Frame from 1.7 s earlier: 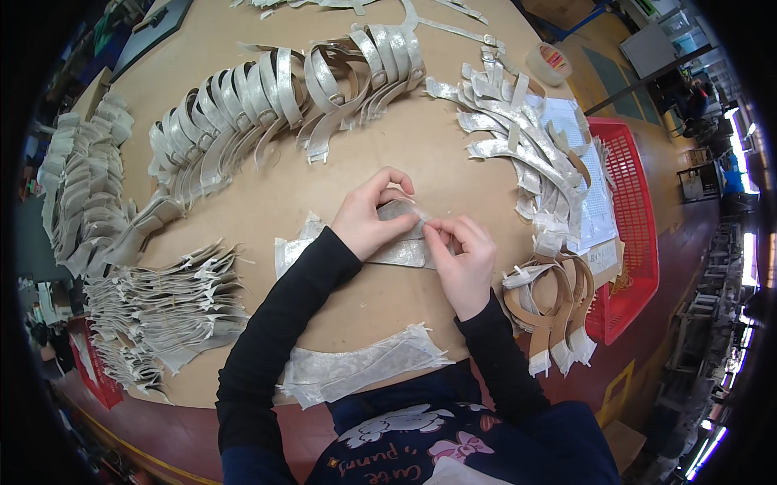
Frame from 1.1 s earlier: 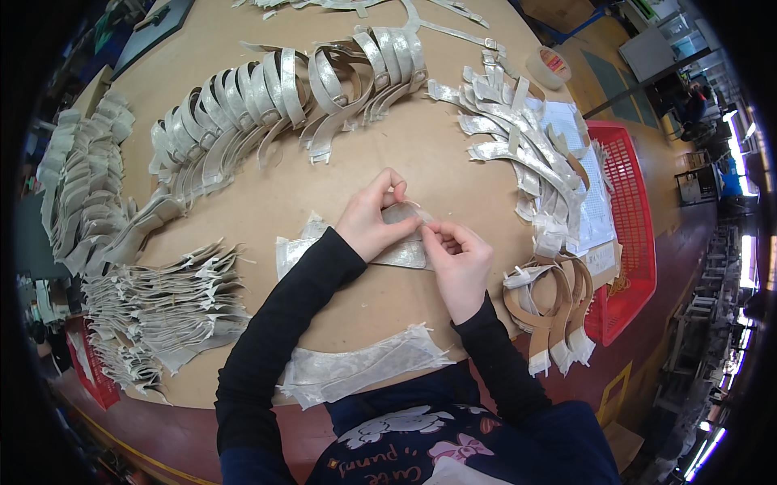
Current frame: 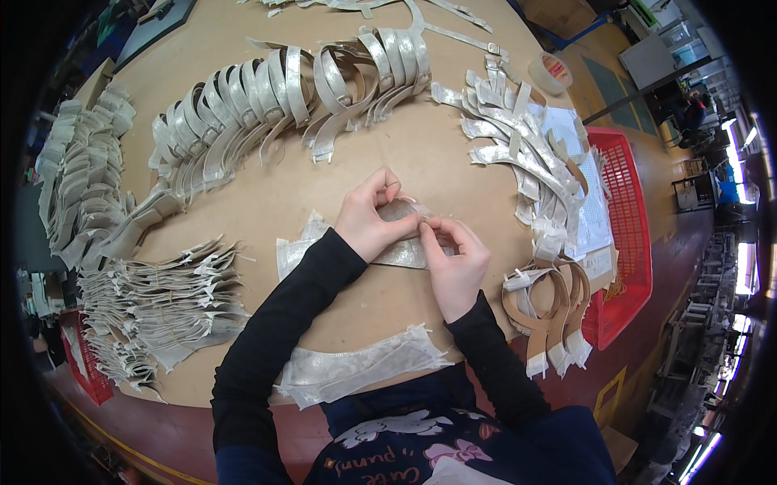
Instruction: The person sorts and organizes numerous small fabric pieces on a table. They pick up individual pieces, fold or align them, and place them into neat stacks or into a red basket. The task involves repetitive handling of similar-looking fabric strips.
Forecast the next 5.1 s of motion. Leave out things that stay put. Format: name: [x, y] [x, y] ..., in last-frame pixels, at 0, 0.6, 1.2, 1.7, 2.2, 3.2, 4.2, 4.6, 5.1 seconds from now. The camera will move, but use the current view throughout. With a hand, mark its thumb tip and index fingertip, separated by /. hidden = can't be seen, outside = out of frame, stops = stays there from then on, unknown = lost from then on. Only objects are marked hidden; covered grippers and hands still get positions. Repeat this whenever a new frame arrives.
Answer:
left hand: [415, 219]/[388, 204] [410, 215]/[381, 205] [409, 212]/[377, 205] [410, 215]/[378, 212] [408, 212]/[373, 206] [412, 213]/[372, 206] [406, 205]/[376, 194] [407, 205]/[380, 195] [409, 207]/[385, 199]
right hand: [427, 227]/[430, 225] [420, 218]/[422, 216] [418, 219]/[425, 218] [420, 221]/[425, 219] [420, 220]/[426, 218] [423, 217]/[428, 218] [454, 201]/[454, 204] [461, 198]/[449, 192] [440, 203]/[440, 194]

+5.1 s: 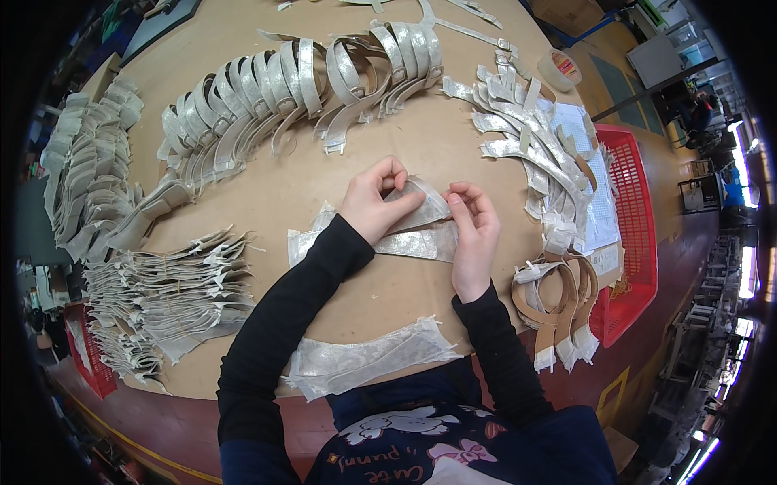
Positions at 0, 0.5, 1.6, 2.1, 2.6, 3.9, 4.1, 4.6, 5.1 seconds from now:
flared silver fabric piece: [406, 215] [407, 213] [397, 204] [399, 200] [393, 197] [362, 261] [409, 216] [348, 379] [349, 330]
flared silver fabric piece: [386, 245] [386, 245] [386, 245] [386, 245] [389, 234] [362, 272] [414, 234] [350, 388] [349, 342]
small stack of silver fabric pieces: [369, 360] [369, 360] [369, 360] [369, 360] [369, 360] [369, 360] [369, 360] [373, 341] [353, 356]
left hand: [420, 199]/[396, 191] [420, 198]/[397, 191] [318, 444]/[309, 348] [174, 356]/[111, 282] [343, 235]/[336, 175] [332, 277]/[344, 215] [329, 369]/[311, 313] [348, 375]/[347, 330] [331, 373]/[329, 343]
right hand: [452, 195]/[451, 187] [451, 196]/[448, 191] [467, 193]/[464, 186] [476, 185]/[466, 176] [460, 194]/[460, 175] [417, 268]/[405, 248] [451, 275]/[442, 248] [409, 396]/[387, 391] [396, 344]/[382, 319]

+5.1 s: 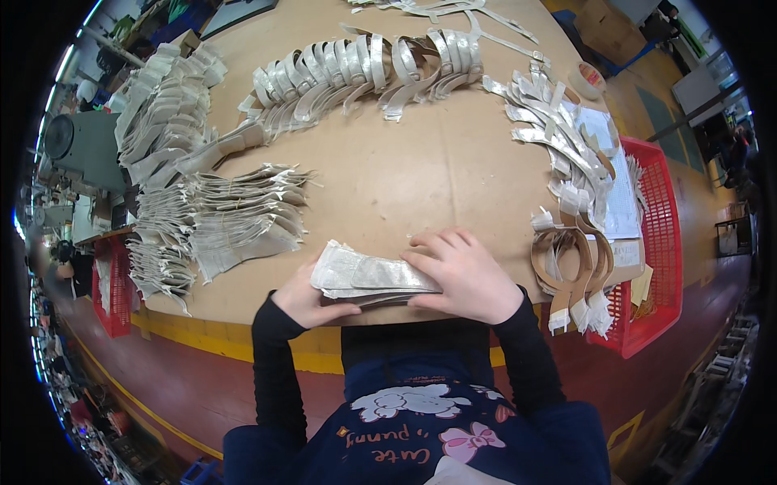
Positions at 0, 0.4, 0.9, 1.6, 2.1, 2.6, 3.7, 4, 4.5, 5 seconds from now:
flared silver fabric piece: [380, 273] [394, 279] [472, 279] stops
small stack of silver fabric pieces: [379, 292] [385, 297] [422, 296] stops
bunch of looped silver straps: [407, 73] [407, 73] [395, 77] [387, 64] [381, 43] outside [519, 266] [510, 260] [511, 263] [544, 254]
left hand: [355, 305]/[360, 276] [330, 185]/[322, 113] [399, 61]/[384, 67] [376, 42]/[376, 48] [339, 19]/[353, 24] [438, 6]/outside [512, 264]/[528, 256] [516, 277]/[531, 267] [521, 281]/[532, 270] [516, 271]/[531, 259]
right hand: [421, 285]/[412, 256] [414, 296]/[399, 253] [449, 264]/[446, 238] [446, 267]/[440, 249] [445, 265]/[440, 249] [442, 265]/[437, 249] [609, 335]/[612, 331] [614, 330]/[621, 324] [615, 284]/[615, 270] [580, 249]/[580, 237]

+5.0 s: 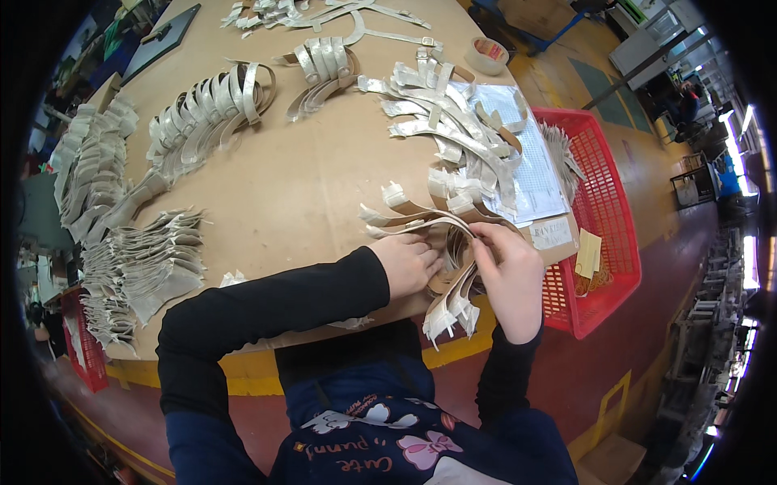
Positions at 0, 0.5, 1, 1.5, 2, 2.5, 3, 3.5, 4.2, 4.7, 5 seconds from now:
bunch of looped silver straps: [443, 252] [440, 255] [423, 209] [474, 254] [484, 240] [479, 226] [468, 264] [493, 252] [468, 257] stops
bunch of tan and silver straps: [481, 242] [497, 252] [493, 267] [506, 269] [502, 252] [488, 235] [497, 257] [503, 258] [478, 259] stops
left hand: [417, 274]/[434, 259] [413, 277]/[416, 272] [392, 251]/[402, 243] [467, 278]/[478, 270] [465, 273]/[475, 261] [486, 261]/[485, 243] [471, 274]/[468, 275] [471, 274]/[473, 264] [270, 273]/[278, 246] [176, 320]/[160, 312] [197, 308]/[171, 297]
right hand: [477, 242]/[476, 229] [520, 253]/[522, 236] [516, 244]/[503, 248] [513, 248]/[499, 239] [518, 252]/[514, 236] [510, 270]/[502, 259] [551, 277]/[548, 274] [520, 248]/[511, 234] [528, 231]/[517, 219] [462, 395]/[430, 390] [393, 211]/[382, 208]

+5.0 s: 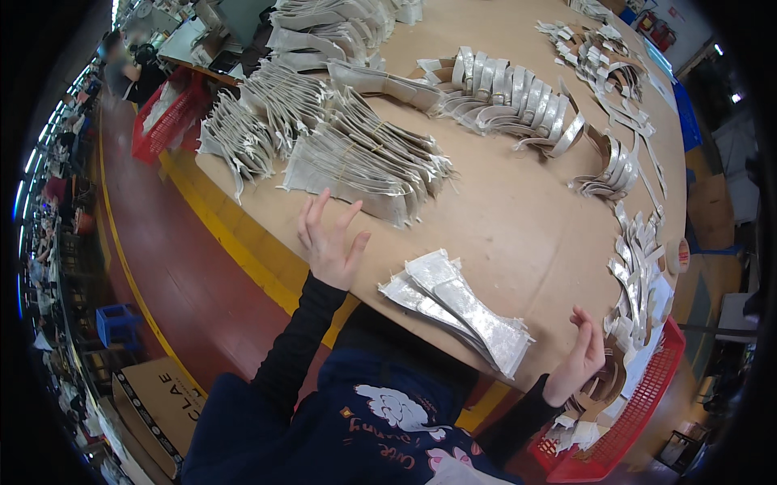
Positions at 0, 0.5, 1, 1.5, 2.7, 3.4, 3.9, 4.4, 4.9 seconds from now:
left hand: [364, 232]/[354, 201] [368, 225]/[357, 197] [368, 226]/[355, 196] [361, 167]/[362, 149] [373, 161]/[390, 139] [370, 163]/[390, 148] [369, 165]/[391, 144] [367, 167]/[376, 163] [368, 166]/[375, 172]
right hand: [586, 324]/[578, 313] [556, 304]/[552, 296] [556, 306]/[550, 298] [552, 305]/[547, 296] stops

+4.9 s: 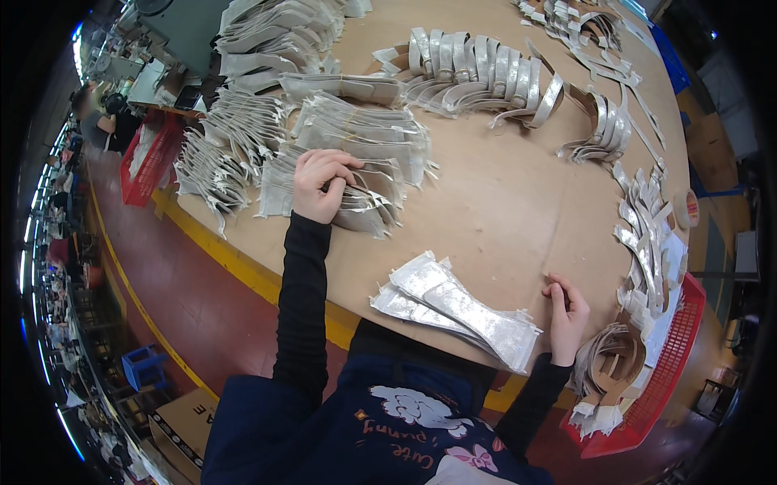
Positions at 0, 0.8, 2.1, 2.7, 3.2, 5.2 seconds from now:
left hand: [339, 177]/[347, 181] [363, 170]/[363, 165] [218, 215]/[213, 191] [232, 198]/[198, 185] [251, 179]/[239, 160] [255, 159]/[253, 145]
right hand: [555, 286]/[551, 277] [566, 277]/[562, 269] [584, 264]/[581, 256] [580, 267]/[575, 259] [580, 268]/[575, 259] [285, 177]/[268, 174]

